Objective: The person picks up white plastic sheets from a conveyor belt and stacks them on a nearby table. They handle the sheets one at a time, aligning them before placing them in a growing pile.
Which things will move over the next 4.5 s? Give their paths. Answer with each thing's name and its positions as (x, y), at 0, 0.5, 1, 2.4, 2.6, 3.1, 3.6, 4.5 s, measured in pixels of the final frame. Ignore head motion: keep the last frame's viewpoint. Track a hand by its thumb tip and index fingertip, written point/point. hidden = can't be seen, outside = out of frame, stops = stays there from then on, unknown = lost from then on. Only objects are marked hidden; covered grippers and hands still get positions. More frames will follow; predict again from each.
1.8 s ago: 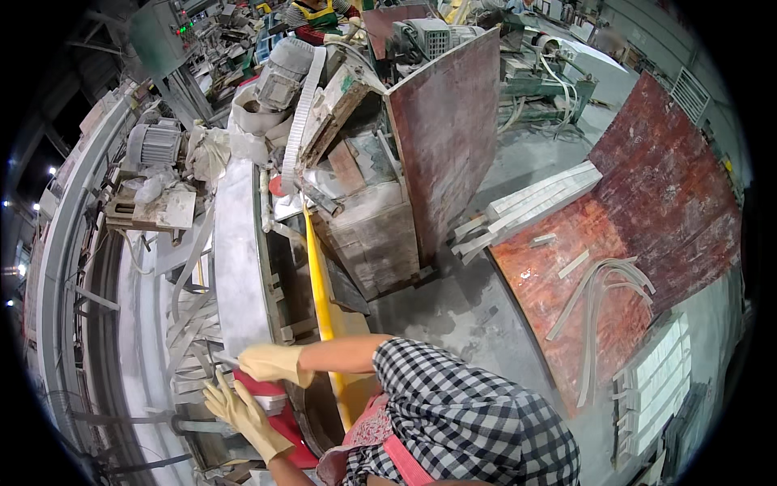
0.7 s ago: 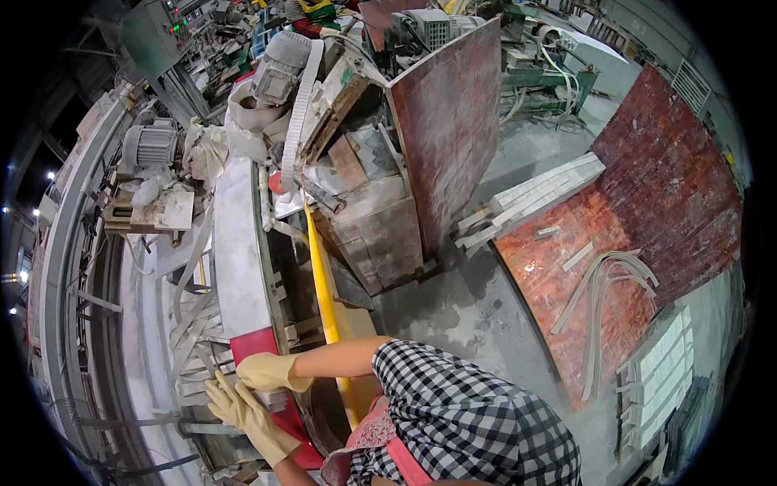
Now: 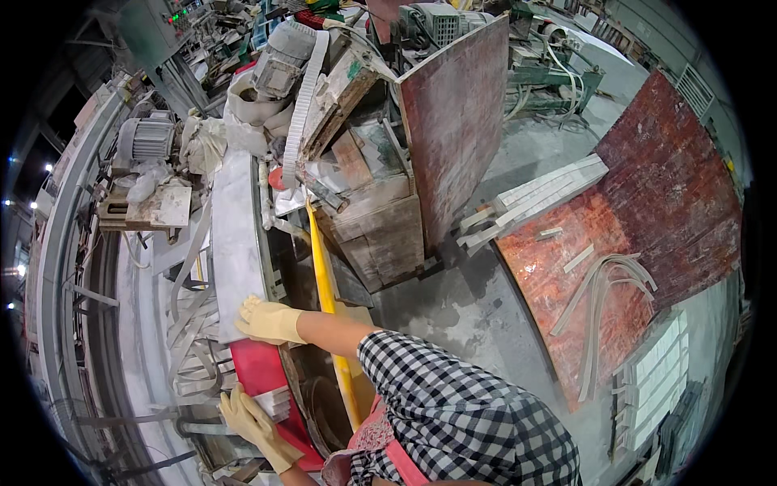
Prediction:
stack of white tiles: (272, 403) (274, 408) (274, 410) (279, 413) (282, 413) (263, 417) (261, 417) (258, 411)
thin white tile: hidden hidden hidden (234, 284) (230, 278) (245, 402) hidden hidden
left hand: (242, 397)/(239, 387) (241, 398)/(227, 386) (249, 404)/(237, 392) (262, 413)/(243, 398) (264, 410)/(244, 397) (230, 431)/(213, 421) (216, 418)/(224, 395) (257, 435)/(227, 421)
right hand: (256, 335)/(240, 320) (248, 392)/(250, 387) (252, 317)/(237, 293) (253, 294)/(239, 275) (239, 279)/(239, 276) (259, 395)/(262, 393) (303, 441)/(275, 375) (293, 413)/(241, 366)

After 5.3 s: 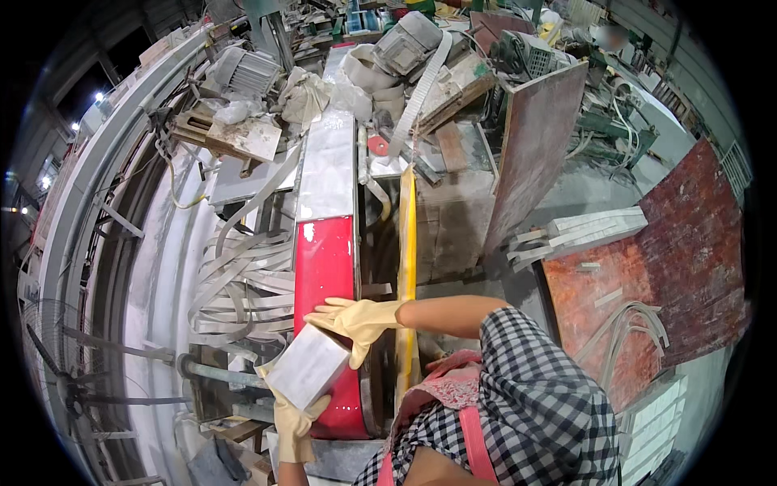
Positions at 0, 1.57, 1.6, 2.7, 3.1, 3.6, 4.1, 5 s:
stack of white tiles: (307, 366) (484, 332) (500, 332) (620, 253) (639, 213) stops
left hand: (327, 401)/(292, 368) (465, 337)/(454, 326) (484, 336)/(472, 326) (614, 234)/(604, 243) (633, 196)/(624, 207) (642, 203)/(635, 207) (642, 201)/(629, 211) (641, 197)/(628, 207)
right hand: (360, 363)/(306, 315) (516, 327)/(501, 331) (531, 329)/(515, 335) (639, 264)/(624, 271) (657, 220)/(644, 229) (655, 226)/(644, 231) stops

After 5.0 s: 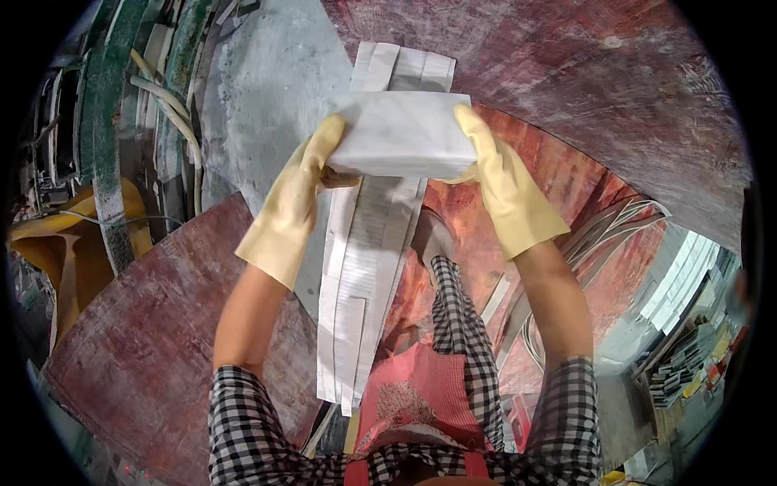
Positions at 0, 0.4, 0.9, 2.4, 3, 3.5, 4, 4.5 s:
stack of white tiles: (399, 132) (399, 85) (401, 61) stops
left hand: (320, 130)/(345, 121) (343, 29)/(345, 57) (325, 51)/(336, 44) (345, 64)/(346, 42) (347, 52)/(343, 43) (345, 86)/(345, 61) (364, 168)/(348, 104) (374, 153)/(337, 129)
right hand: (470, 116)/(446, 121) (474, 55)/(459, 68) (445, 74)/(461, 57) (416, 85)/(459, 66) (425, 84)/(451, 67) (407, 104)/(456, 74) (500, 131)/(480, 121) (446, 35)/(456, 50)

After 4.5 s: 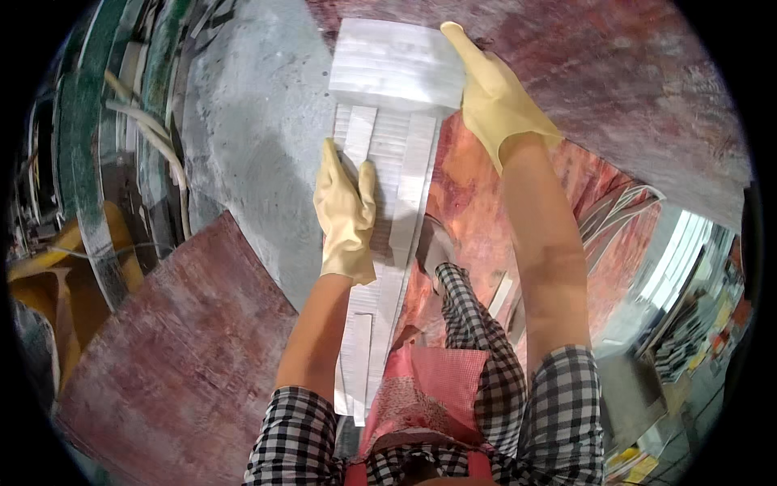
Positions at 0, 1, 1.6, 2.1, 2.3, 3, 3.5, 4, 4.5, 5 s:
stack of white tiles: (396, 66) (401, 60) (415, 51) (414, 50) (400, 64) stops
small white rectangular tile: hidden hidden hidden hidden hidden hidden (409, 366) (409, 366) (415, 345) (369, 433)
left hand: (367, 166)/(326, 143) (384, 162)/(341, 137) (383, 159)/(338, 135) (383, 159)/(339, 135) (383, 157)/(340, 134) (356, 150)/(325, 123) (293, 373)/(287, 360) (350, 432)/(352, 426) (371, 430)/(375, 423) (349, 437)/(362, 421)
right hand: (440, 38)/(448, 52) (448, 22)/(457, 52) (465, 101)/(470, 44) (465, 100)/(469, 47) (472, 109)/(480, 78) (393, 355)/(394, 357) (385, 341)/(395, 331) (414, 349)/(416, 338) (430, 339)/(428, 330) (374, 433)/(368, 419)

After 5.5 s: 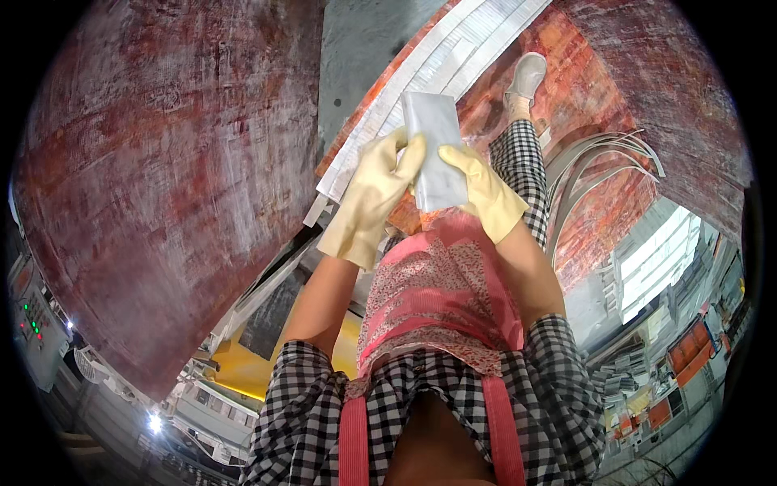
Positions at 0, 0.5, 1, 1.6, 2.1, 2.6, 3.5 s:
small white rectangular tile: (435, 149) (434, 109) (510, 15) outside hidden hidden hidden
left hand: (426, 138)/(425, 147) (432, 132)/(430, 116) (453, 41)/(453, 21) (481, 32)/(484, 14) (481, 34)/(485, 14) (485, 33)/(487, 15) (480, 29)/(479, 7)
right hand: (441, 149)/(414, 146) (435, 119)/(446, 126) (513, 34)/(523, 37) outside outside outside (563, 158)/(556, 166)

